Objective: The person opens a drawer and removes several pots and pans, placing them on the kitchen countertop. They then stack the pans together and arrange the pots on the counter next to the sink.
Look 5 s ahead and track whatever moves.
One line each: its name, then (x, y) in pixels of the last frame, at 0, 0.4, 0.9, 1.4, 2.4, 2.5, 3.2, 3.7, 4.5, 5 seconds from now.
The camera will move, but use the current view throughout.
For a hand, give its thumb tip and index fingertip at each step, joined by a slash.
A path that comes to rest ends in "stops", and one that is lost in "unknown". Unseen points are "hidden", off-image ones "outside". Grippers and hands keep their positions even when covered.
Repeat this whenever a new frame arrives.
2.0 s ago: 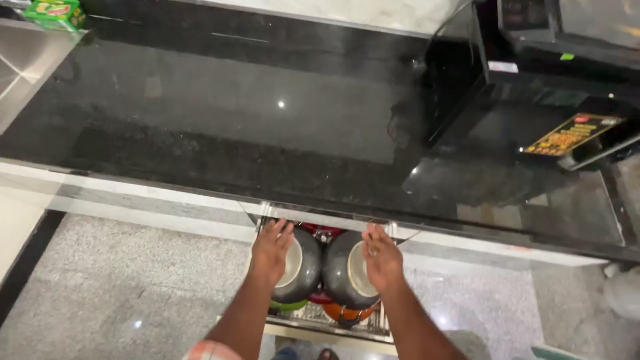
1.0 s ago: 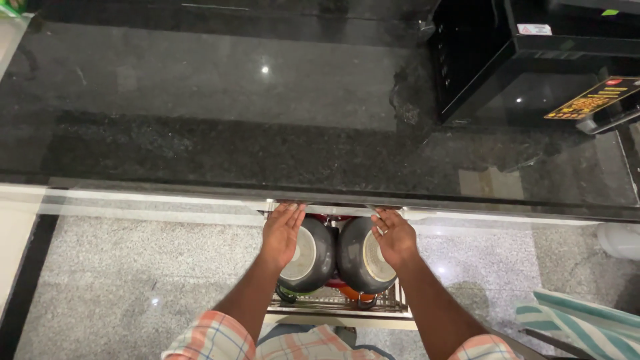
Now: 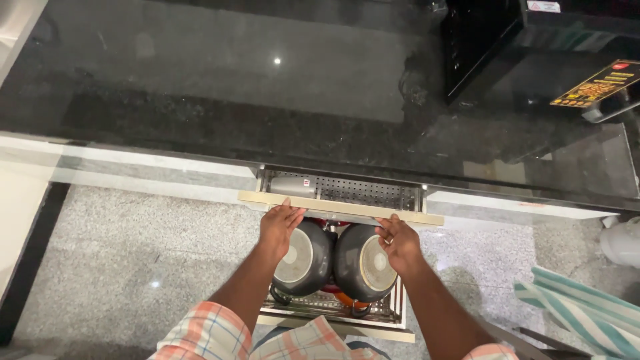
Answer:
shallow drawer with marble-pattern front: (340, 208) (342, 215) (334, 209) (333, 188) (331, 180) stops
dark two-handled pot with silver base: (301, 258) (301, 258) (301, 258) (301, 258) (288, 262) (287, 261) (283, 249) (286, 253) (287, 256) (297, 249)
left hand: (287, 202)/(292, 205) (290, 213)/(291, 215) (298, 216)/(294, 203) (297, 193)/(291, 176) (266, 276)/(271, 285) (263, 273)/(271, 280) (246, 265)/(260, 279) (245, 265)/(264, 267) (265, 265)/(269, 268) (269, 262)/(274, 265)
right hand: (395, 218)/(388, 219) (383, 235)/(378, 240) (367, 232)/(369, 224) (359, 217)/(370, 188) (322, 232)/(325, 220) (318, 228)/(322, 216) (296, 220)/(300, 203) (306, 218)/(309, 203) (288, 228)/(305, 199) (301, 214)/(321, 189)

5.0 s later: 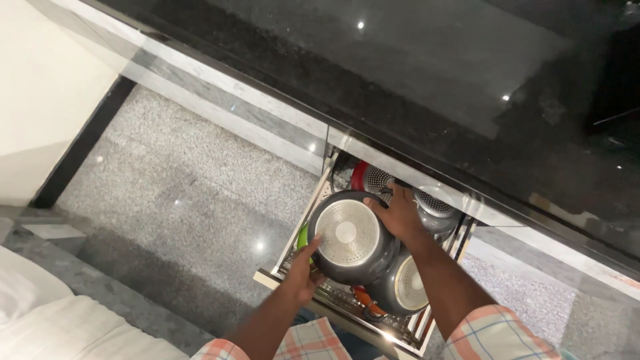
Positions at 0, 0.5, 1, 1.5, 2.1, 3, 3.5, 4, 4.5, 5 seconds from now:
dark two-handled pot with silver base: (350, 236) (375, 245) (402, 227) (415, 121) (362, 61) (369, 47) (369, 48) (368, 48) (371, 43) (365, 41)
left hand: (317, 240)/(318, 244) (335, 235)/(316, 233) (362, 196)/(321, 175) (377, 93)/(333, 77) (343, 85)/(319, 35) (350, 73)/(329, 22) (349, 71)/(329, 23) (348, 69)/(326, 26) (347, 67)/(321, 26) (321, 35)/(296, 15)
right hand: (366, 201)/(392, 182) (401, 214)/(422, 200) (436, 208)/(447, 196) (433, 140)/(465, 123) (365, 126)/(426, 87) (370, 122)/(432, 86) (369, 122)/(428, 86) (370, 122)/(426, 88) (381, 115)/(430, 84) (404, 101)/(437, 90)

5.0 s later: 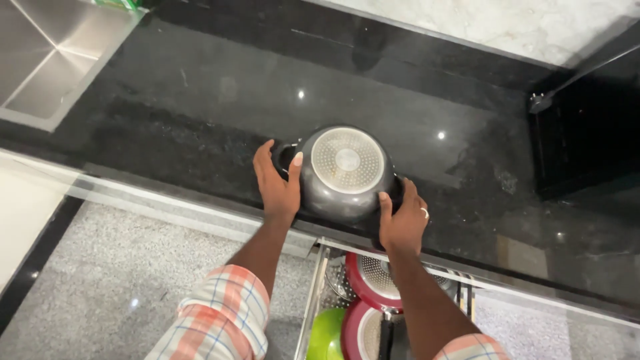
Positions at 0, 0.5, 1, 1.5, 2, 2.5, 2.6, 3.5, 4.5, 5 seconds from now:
dark two-handled pot with silver base: (345, 173) (340, 175) (342, 177) (340, 185) (280, 147) (207, 72) (197, 56) (192, 51) (181, 21) (181, 21)
left hand: (298, 157)/(270, 141) (275, 157)/(265, 149) (278, 168)/(273, 152) (280, 172)/(269, 161) (216, 131)/(210, 126) (152, 70)/(148, 61) (143, 56)/(141, 48) (146, 47)/(145, 38) (177, 33)/(171, 24) (252, 99)/(250, 94)
right hand: (381, 194)/(407, 179) (394, 192)/(405, 181) (394, 195)/(403, 182) (390, 201)/(397, 183) (329, 159)/(338, 143) (251, 77)/(256, 65) (239, 60)/(244, 52) (210, 43)/(235, 46) (254, 69)/(278, 74) (317, 139)/(334, 141)

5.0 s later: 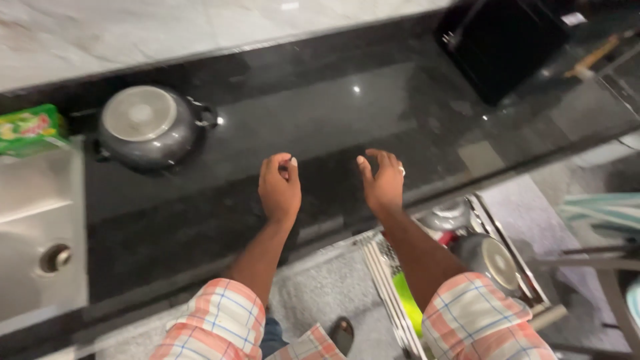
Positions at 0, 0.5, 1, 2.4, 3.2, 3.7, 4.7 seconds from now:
dark two-handled pot with yellow-stained base: (487, 264) (487, 264) (487, 264) (460, 247) (468, 259) (485, 270) (509, 230)
left hand: (293, 159)/(288, 157) (370, 181)/(366, 175) (425, 210)/(419, 206) (465, 241)/(433, 224) (467, 247)/(445, 239) (483, 254)/(469, 249) (499, 224)/(459, 202)
right hand: (360, 161)/(370, 154) (431, 183)/(438, 178) (483, 217)/(487, 216) (478, 247)/(472, 254) (497, 251)/(483, 267) (513, 261)/(511, 286) (544, 227)/(530, 235)

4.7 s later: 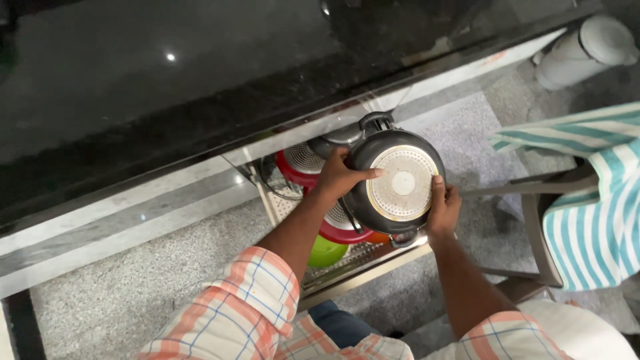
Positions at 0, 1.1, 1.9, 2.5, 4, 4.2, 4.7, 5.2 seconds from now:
dark two-handled pot with yellow-stained base: (395, 181) (168, 138) outside outside outside stops
left hand: (379, 173)/(349, 150) (124, 150)/(110, 151) outside outside (100, 123)/(100, 127) (169, 122)/(167, 126) (285, 158)/(280, 159) (309, 158)/(311, 152)
right hand: (439, 178)/(432, 188) (195, 100)/(227, 91) outside/(21, 97) outside/(1, 102) (207, 99)/(222, 82) (268, 102)/(276, 92) (373, 145)/(378, 147) (379, 150)/(386, 149)

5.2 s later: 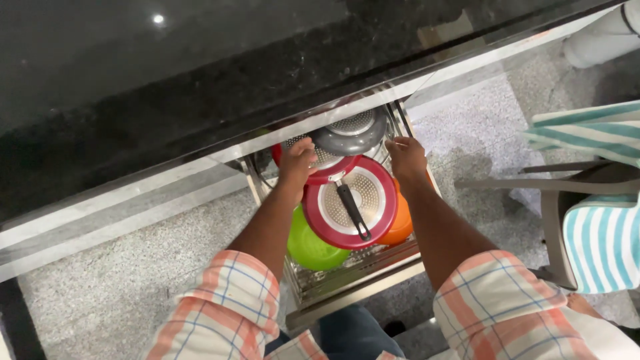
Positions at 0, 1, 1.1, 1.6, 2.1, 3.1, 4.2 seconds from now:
gray frying pan with black handle: (349, 128) (350, 139) (351, 141) (361, 160) (381, 205) (354, 209) (224, 132)
left hand: (310, 150)/(312, 142) (316, 144)/(312, 140) (315, 148)/(310, 142) (326, 167)/(309, 163) (335, 185)/(339, 189) (271, 193)/(287, 210) (94, 143)/(85, 160)
right hand: (387, 143)/(395, 141) (369, 139)/(372, 135) (371, 143)/(373, 137) (390, 171)/(392, 158) (418, 214)/(418, 201) (401, 203)/(393, 174) (263, 117)/(265, 104)

